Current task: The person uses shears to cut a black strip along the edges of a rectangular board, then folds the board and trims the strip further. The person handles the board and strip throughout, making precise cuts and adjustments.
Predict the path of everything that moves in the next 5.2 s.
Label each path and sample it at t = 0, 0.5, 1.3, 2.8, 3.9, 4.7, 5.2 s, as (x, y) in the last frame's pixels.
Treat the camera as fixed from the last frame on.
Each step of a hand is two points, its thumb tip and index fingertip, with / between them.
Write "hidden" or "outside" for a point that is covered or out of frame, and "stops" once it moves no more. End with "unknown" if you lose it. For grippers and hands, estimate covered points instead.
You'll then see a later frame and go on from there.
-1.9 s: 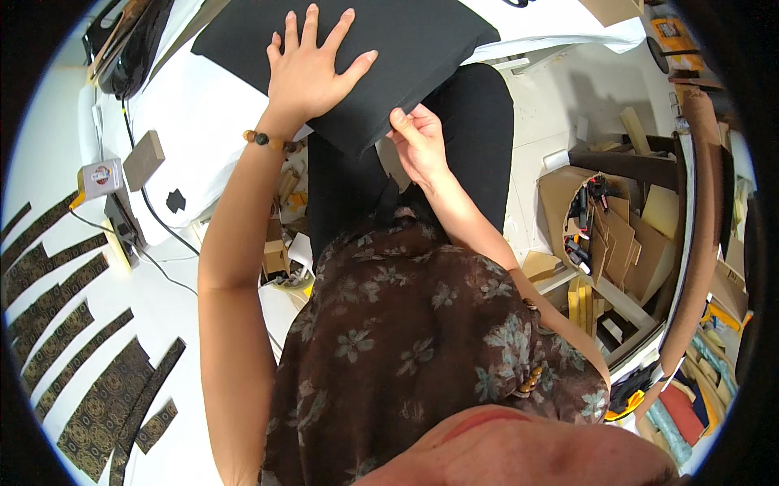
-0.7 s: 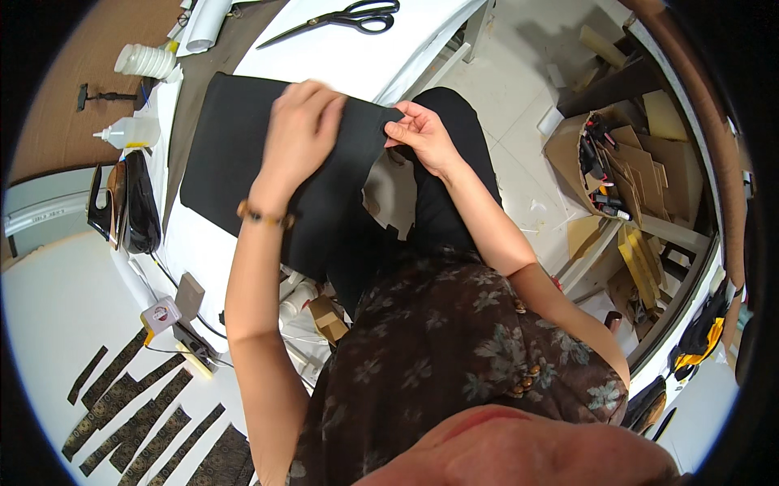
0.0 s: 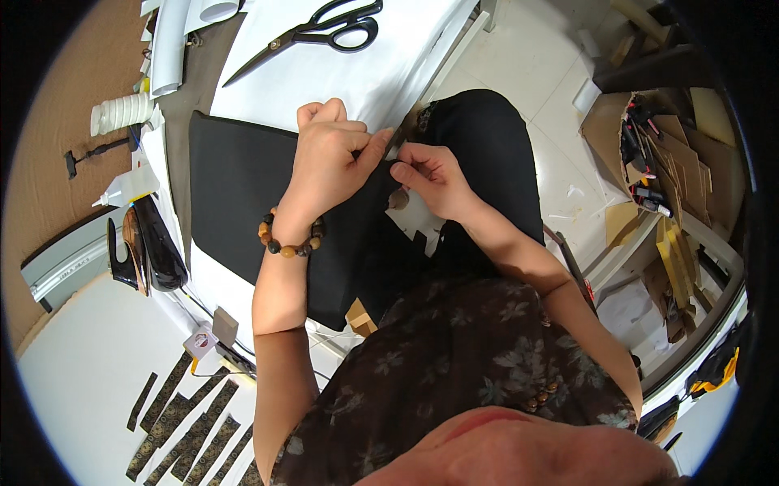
black fabric-covered board: (286, 209) (285, 205) (287, 207) (285, 205) (284, 207) (278, 226) (206, 474)
left hand: (386, 136)/(358, 157) (385, 135)/(358, 157) (390, 130)/(367, 150) (393, 127)/(367, 149) (392, 126)/(369, 146) (382, 130)/(357, 158) outside/(192, 478)
right hand: (389, 168)/(407, 180) (390, 170)/(405, 184) (409, 160)/(391, 156) (421, 158)/(400, 153) (399, 164)/(394, 147) (387, 237)/(363, 212) (327, 230)/(302, 274)

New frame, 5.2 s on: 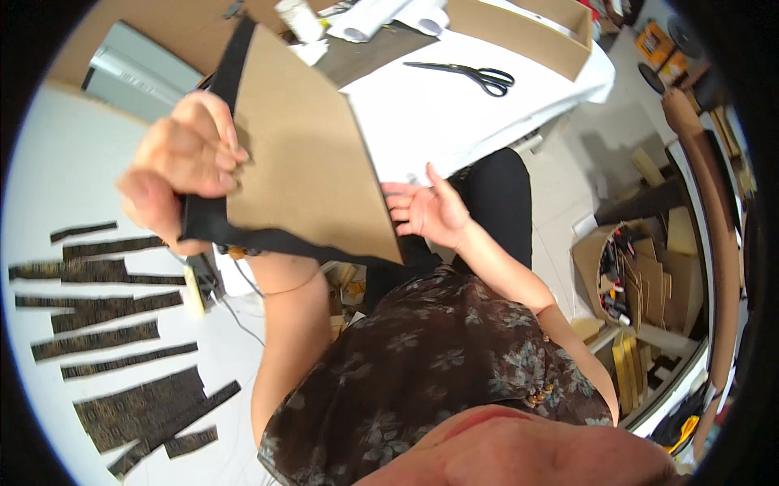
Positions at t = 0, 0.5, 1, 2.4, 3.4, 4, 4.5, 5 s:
black fabric-covered board: (302, 158) (297, 188) (281, 168) (273, 149) (275, 155) stops
black shears: (467, 72) (467, 72) (455, 73) (507, 104) (560, 176) (564, 187) (561, 187) (570, 184)
left hand: (147, 188)/(223, 179) (165, 226)/(241, 191) (269, 130)/(271, 145) (351, 213)/(341, 181) (347, 212)/(344, 179) (354, 212)/(351, 175) (354, 208)/(348, 178) unknown
right hand: (429, 165)/(384, 189) (379, 179)/(359, 175) (488, 72)/(486, 67) (596, 165)/(576, 128) (650, 246)/(616, 181) (653, 249)/(619, 209) (654, 251)/(621, 217) (654, 266)/(629, 212)

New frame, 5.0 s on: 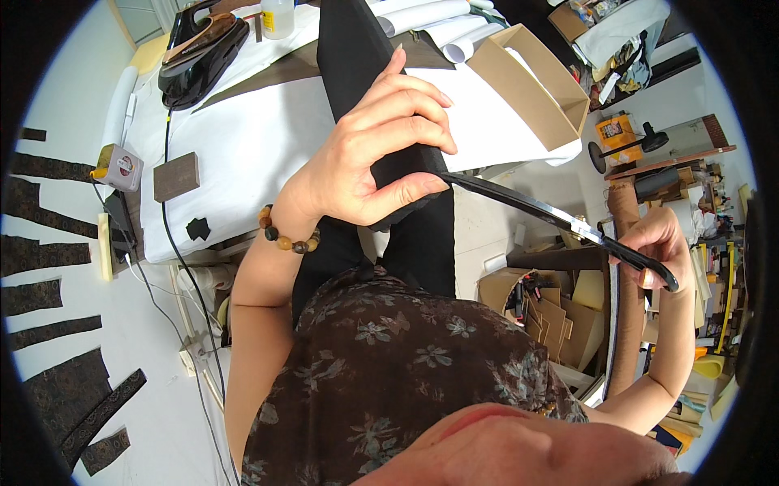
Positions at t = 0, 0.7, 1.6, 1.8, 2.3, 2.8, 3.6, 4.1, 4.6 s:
black fabric-covered board: (369, 95) (377, 97) (391, 98) (421, 95) (412, 94) (421, 96) stops
black shears: (577, 226) (491, 108) (485, 111) stops
right hand: (640, 284)/(618, 253) (507, 148)/(516, 132) (418, 138)/(391, 130) (450, 148)/(447, 129) (439, 201)/(447, 193) (464, 150)/(462, 145) (458, 157)/(448, 145) (454, 160)/(448, 148) (450, 156)/(445, 145)

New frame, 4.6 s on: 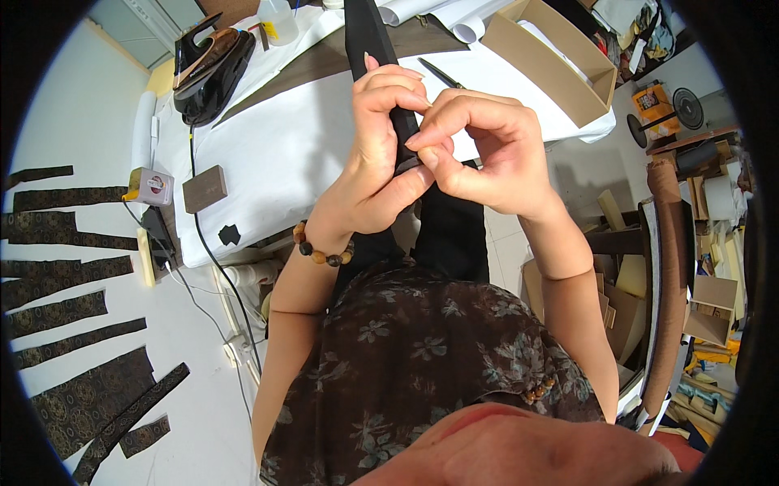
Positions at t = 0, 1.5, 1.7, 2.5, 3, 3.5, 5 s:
black fabric-covered board: (389, 97) (399, 102) (397, 100) (400, 116) (400, 118) (394, 123) (411, 120)
left hand: (426, 168)/(423, 101) (406, 154)/(422, 124) (420, 160)/(420, 126) (421, 81)/(409, 94) (428, 67)/(408, 88) (420, 58)/(405, 85) (432, 49)/(417, 77)
right hand: (427, 155)/(419, 145) (423, 154)/(440, 146) (420, 149)/(433, 144) (384, 173)/(431, 101) (399, 148)/(426, 129) (395, 164)/(419, 130) (410, 153)/(441, 86)

